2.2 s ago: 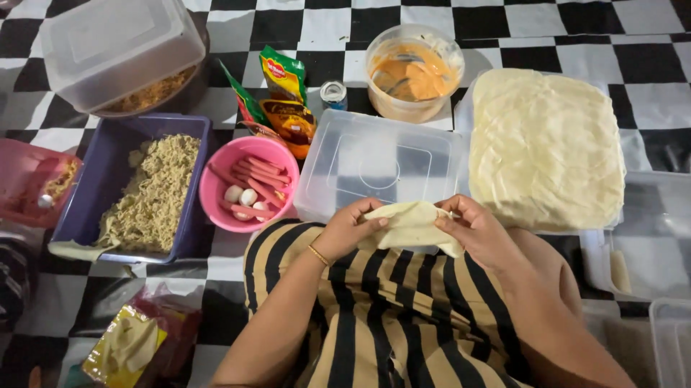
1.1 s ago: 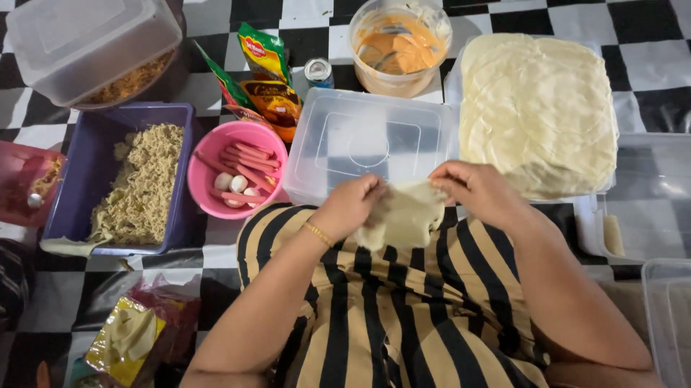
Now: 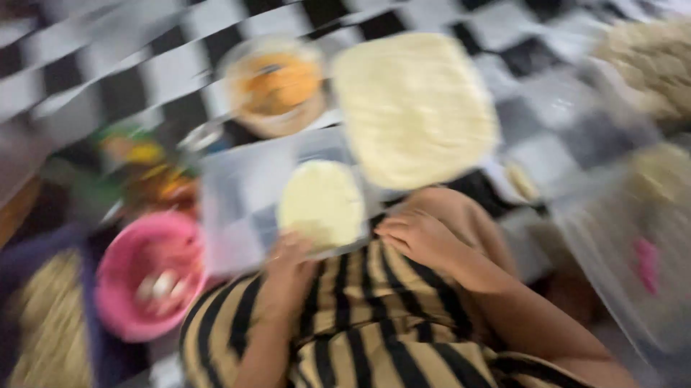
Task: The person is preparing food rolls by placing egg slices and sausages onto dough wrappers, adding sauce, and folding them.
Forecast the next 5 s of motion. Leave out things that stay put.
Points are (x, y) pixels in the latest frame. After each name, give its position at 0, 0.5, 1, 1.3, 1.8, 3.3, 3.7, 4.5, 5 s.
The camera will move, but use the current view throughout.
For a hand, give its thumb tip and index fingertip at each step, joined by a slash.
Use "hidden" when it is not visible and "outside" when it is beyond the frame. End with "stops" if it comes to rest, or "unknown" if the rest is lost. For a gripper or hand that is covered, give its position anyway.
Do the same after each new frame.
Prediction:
small dough scrap: hidden hidden hidden hidden hidden (546, 155) (326, 216) (330, 200) (328, 196)
left hand: (317, 260)/(306, 237) (243, 244)/(225, 232) (251, 246)/(227, 235) (249, 245)/(224, 235) (248, 247)/(223, 234) (247, 231)/(217, 220) (284, 195)/(276, 186) (326, 234)/(321, 212) (325, 234)/(320, 207)
right hand: (388, 236)/(384, 231) outside (689, 208)/(690, 209) outside (671, 192)/outside (541, 166)/(559, 160) (324, 218)/(317, 211) (321, 186)/(315, 187) (327, 181)/(322, 181)

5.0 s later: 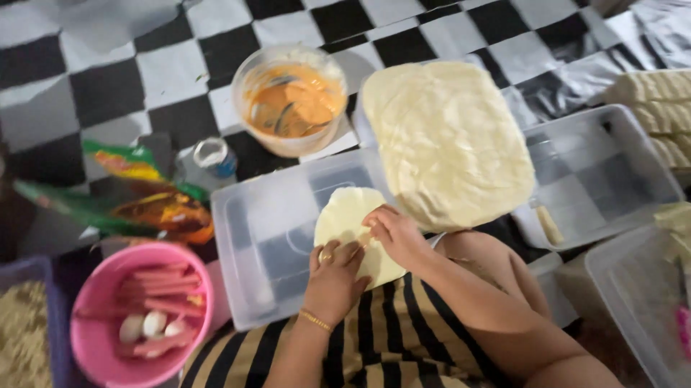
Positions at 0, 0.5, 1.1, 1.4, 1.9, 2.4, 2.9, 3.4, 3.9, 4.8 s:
round dough wrapper: hidden hidden (484, 153) (486, 134) (477, 126) (447, 111) (379, 140) (368, 241) (373, 246) (380, 253)
left hand: (366, 280)/(361, 250) (334, 239)/(332, 223) (337, 235)/(334, 221) (337, 238)/(336, 223) (341, 241)/(340, 226) (340, 240)/(340, 225) (334, 228)/(331, 210) (345, 244)/(343, 243) (323, 260)/(327, 244) (329, 241)/(338, 238)
right hand: (375, 223)/(367, 223) (479, 123)/(522, 126) (496, 135)/(497, 142) (494, 117)/(494, 114) (471, 119)/(480, 103) (441, 107)/(446, 92) (425, 122)/(420, 112) (381, 236)/(366, 223) (395, 225)/(389, 227) (403, 224)/(401, 221)

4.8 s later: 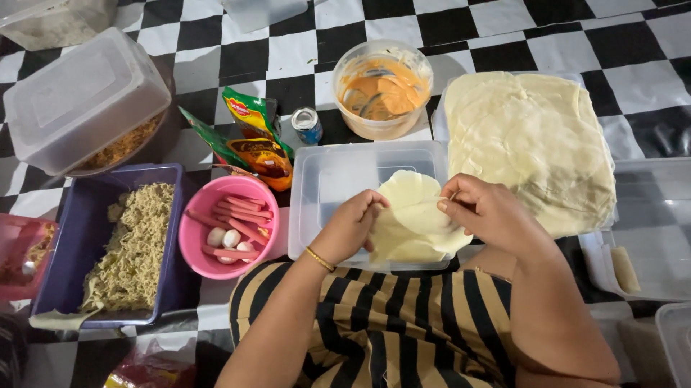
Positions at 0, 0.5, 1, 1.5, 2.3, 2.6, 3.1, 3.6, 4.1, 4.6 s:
round dough wrapper: (419, 230) (417, 153) (406, 178) (413, 189) stops
round dough wrapper: hidden hidden hidden hidden hidden (585, 184) (575, 161) (551, 143) (523, 132) (394, 276)
left hand: (376, 208)/(385, 209) (394, 157)/(389, 156) (391, 228)/(392, 209) (341, 224)/(337, 210) (331, 216)/(330, 208) (332, 215)/(331, 208) (333, 215)/(332, 209) (333, 212)/(332, 206) (330, 211)/(331, 205) (373, 266)/(376, 256)
right hand: (445, 207)/(445, 205) (444, 162)/(446, 159) (441, 217)/(438, 214) (572, 163)/(625, 173) (564, 140)/(594, 142) (603, 164)/(603, 168) (569, 156)/(574, 150) (548, 148)/(558, 137) (523, 133)/(525, 132) (414, 257)/(396, 252)

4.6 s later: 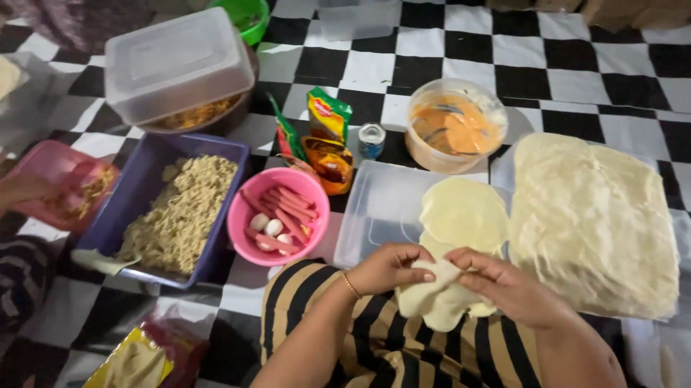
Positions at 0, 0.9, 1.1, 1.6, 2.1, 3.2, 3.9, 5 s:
round dough wrapper: (441, 293) (390, 189) (381, 226) (375, 239) stops
round dough wrapper: hidden hidden hidden hidden hidden (647, 258) (608, 214) (408, 256)
left hand: (427, 277)/(430, 268) (372, 210)/(374, 210) (368, 255)/(366, 254) (339, 265)/(343, 255) (320, 246)/(316, 242) (324, 249)/(322, 247) (329, 249)/(327, 244) (362, 254)/(378, 239)
right hand: (466, 279)/(449, 271) (416, 214)/(408, 207) (407, 253)/(402, 249) (523, 238)/(535, 222) (620, 253)/(674, 289) (639, 244)/(653, 239) (604, 197)/(602, 191) (428, 239)/(423, 250)

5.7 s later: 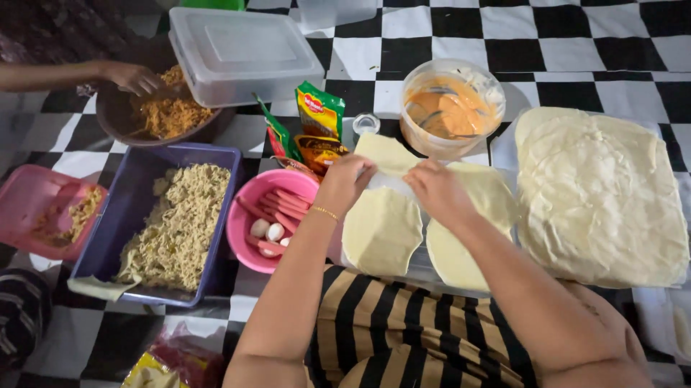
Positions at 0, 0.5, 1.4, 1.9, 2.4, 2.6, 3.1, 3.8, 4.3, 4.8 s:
round dough wrapper: (387, 156) (378, 188) stops
round dough wrapper: hidden hidden (648, 231) (652, 230) (646, 244) (651, 247) (629, 271) (488, 326) (437, 263) (433, 239)
left hand: (376, 172)/(375, 170) (346, 238)/(353, 220) (319, 233)/(318, 227) (321, 231)/(320, 227) (322, 231)/(320, 226) (320, 230)/(319, 226) (324, 231)/(324, 224) (447, 308)/(448, 300) (422, 231)/(413, 227) (412, 280)/(407, 274)
right hand: (408, 182)/(408, 181) (410, 244)/(408, 225) (681, 223)/(675, 219) (684, 222)/(679, 224) (653, 278)/(654, 261) (670, 281)/(674, 276) (635, 306)/(624, 285) (502, 317)/(506, 315) (469, 238)/(466, 234) (444, 287)/(438, 275)

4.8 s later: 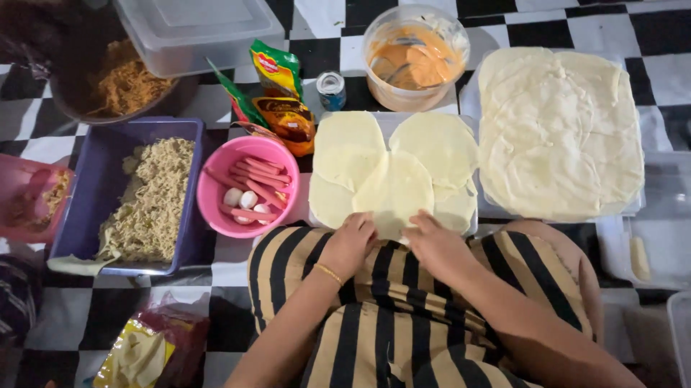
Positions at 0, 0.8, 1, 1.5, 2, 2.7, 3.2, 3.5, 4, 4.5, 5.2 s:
round dough wrapper: hidden hidden hidden hidden (584, 186) (561, 181) (535, 176) (520, 187) (475, 208) (437, 250) (399, 218)
left hand: (377, 238)/(372, 233) (366, 190)/(361, 180) (357, 182)/(351, 159) (339, 181)/(334, 166) (340, 185)/(340, 171) (336, 181)/(333, 176) (332, 182)/(331, 178) (331, 182)/(330, 178) (415, 226)/(417, 201) (410, 251)/(417, 251) (370, 198)/(374, 201)
right hand: (410, 241)/(405, 230) (467, 187)/(465, 177) (505, 171)/(505, 162) (590, 176)/(625, 165) (569, 188)/(578, 182) (575, 203)/(586, 196) (544, 221)/(548, 212) (513, 236)/(519, 220) (493, 238)/(493, 225) (454, 253)/(459, 246) (426, 188)/(425, 200)

